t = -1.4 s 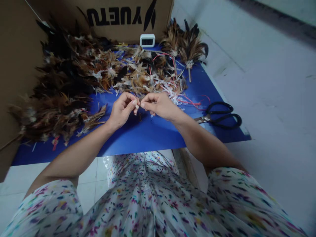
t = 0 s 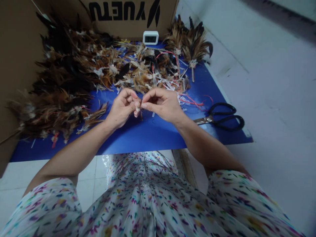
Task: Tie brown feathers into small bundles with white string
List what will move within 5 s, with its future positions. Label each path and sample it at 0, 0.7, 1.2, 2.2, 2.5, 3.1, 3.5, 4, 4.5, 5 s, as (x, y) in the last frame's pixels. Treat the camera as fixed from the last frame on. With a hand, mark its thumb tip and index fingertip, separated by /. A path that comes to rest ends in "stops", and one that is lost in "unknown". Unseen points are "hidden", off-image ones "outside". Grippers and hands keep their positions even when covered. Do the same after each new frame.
small brown feather bundle: (139, 95) (140, 97) (140, 95) (139, 95) (139, 96) (140, 102) (141, 103) (140, 100) stops
left hand: (143, 103)/(135, 98) (144, 107)/(136, 99) (144, 105)/(135, 98) (143, 106)/(136, 97) (143, 107)/(137, 97) (144, 114)/(142, 99) (144, 114)/(141, 99) (143, 111)/(141, 101) (143, 113)/(141, 105) (145, 111)/(137, 108)
right hand: (140, 105)/(143, 103) (140, 109)/(138, 106) (140, 103)/(140, 105) (140, 104)/(142, 96) (140, 107)/(143, 99) (140, 115)/(142, 107) (140, 114)/(143, 112) (141, 108)/(144, 108) (140, 111)/(146, 111) (142, 108)/(145, 108)

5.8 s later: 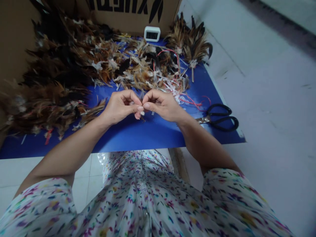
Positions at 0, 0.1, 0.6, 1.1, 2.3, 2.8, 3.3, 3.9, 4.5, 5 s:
small brown feather bundle: (142, 96) (142, 96) (143, 96) (143, 99) (140, 106) (140, 100) (142, 96) (143, 93) (143, 89) (144, 87)
left hand: (147, 111)/(139, 106) (147, 111)/(138, 106) (147, 107)/(139, 104) (148, 107)/(138, 105) (143, 109)/(137, 103) (146, 105)/(134, 100) (148, 104)/(133, 98) (144, 103)/(133, 97) (144, 100)/(132, 94) (142, 101)/(132, 95)
right hand: (143, 107)/(144, 105) (142, 107)/(145, 106) (143, 103)/(146, 104) (144, 106)/(146, 108) (142, 108)/(142, 110) (144, 104)/(142, 106) (142, 105)/(143, 106) (141, 104)/(143, 105) (140, 99)/(141, 98) (140, 99)/(139, 100)

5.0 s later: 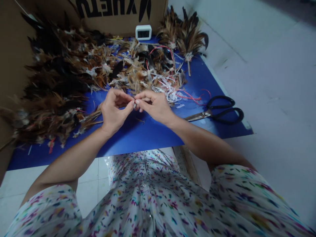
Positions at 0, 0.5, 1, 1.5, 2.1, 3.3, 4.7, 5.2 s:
small brown feather bundle: (136, 89) (137, 89) (136, 88) (136, 87) (135, 86) (134, 81) (130, 76) (93, 58)
left hand: (137, 102)/(126, 98) (139, 103)/(124, 96) (140, 105)/(125, 96) (138, 102)/(123, 94) (137, 100)/(121, 94) (136, 99)/(126, 93) (128, 95)/(124, 96) (83, 81)/(83, 78)
right hand: (134, 101)/(133, 101) (135, 101)/(134, 103) (137, 102)/(137, 103) (136, 98)/(139, 101) (135, 97)/(140, 99) (141, 88)/(144, 91) (143, 93)/(142, 90) (142, 97)/(135, 94)

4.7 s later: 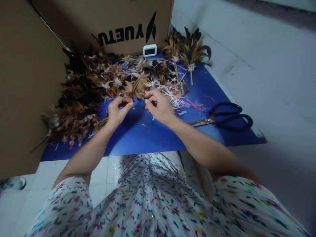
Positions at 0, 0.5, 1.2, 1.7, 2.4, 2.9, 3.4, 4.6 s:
small brown feather bundle: (136, 88) (108, 76) hidden hidden hidden hidden hidden hidden
clump of loose brown feathers: hidden hidden (140, 89) (142, 89) (137, 102) (138, 113) (133, 116) (136, 119)
left hand: (134, 103)/(131, 104) (100, 93)/(99, 91) (80, 103)/(83, 102) (137, 100)/(141, 87) (137, 92)/(134, 92) (134, 93)/(134, 98) (121, 88)/(130, 96) (127, 93)/(126, 90)
right hand: (146, 102)/(145, 99) (145, 105)/(140, 102) (158, 90)/(153, 88) (160, 89)/(157, 88) (158, 92)/(156, 91) (156, 98)/(151, 96) (142, 114)/(149, 114) (143, 105)/(137, 105)

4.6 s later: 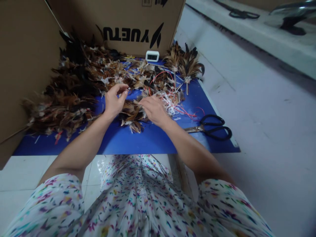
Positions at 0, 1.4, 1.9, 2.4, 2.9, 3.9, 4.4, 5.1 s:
small bunch of tan feathers: hidden (145, 100) (145, 95) (138, 79) (142, 90) (144, 91) (143, 90) (147, 92)
left hand: (128, 91)/(128, 88) (146, 105)/(145, 108) (145, 101)/(141, 106) (138, 92)/(135, 97) (142, 96)/(138, 102) (144, 104)/(142, 108) (144, 98)/(140, 104) (148, 104)/(143, 111)
right hand: (142, 105)/(137, 105) (144, 100)/(147, 100) (146, 99)/(147, 99) (150, 115)/(150, 115) (147, 102)/(147, 102) (148, 103)/(143, 98) (146, 100)/(150, 90) (144, 103)/(146, 106)

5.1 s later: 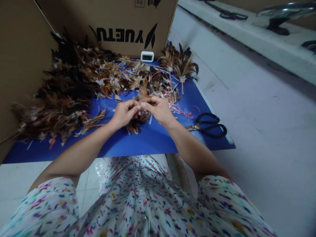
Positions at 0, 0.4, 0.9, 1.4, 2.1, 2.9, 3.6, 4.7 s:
small bunch of tan feathers: (143, 93) (145, 91) (146, 89) (143, 90) (135, 79) (135, 80) (141, 89) (145, 94)
left hand: (144, 105)/(139, 112) (144, 107)/(141, 109) (145, 106)/(141, 109) (145, 107)/(140, 110) (137, 96)/(132, 99) (137, 97)/(132, 100) (142, 102)/(137, 105) (144, 104)/(138, 108)
right hand: (140, 104)/(143, 106) (141, 102)/(143, 104) (141, 103)/(142, 103) (139, 105)/(140, 104) (139, 112)/(143, 115) (143, 105)/(144, 108) (145, 98)/(150, 95) (143, 97)/(148, 97)

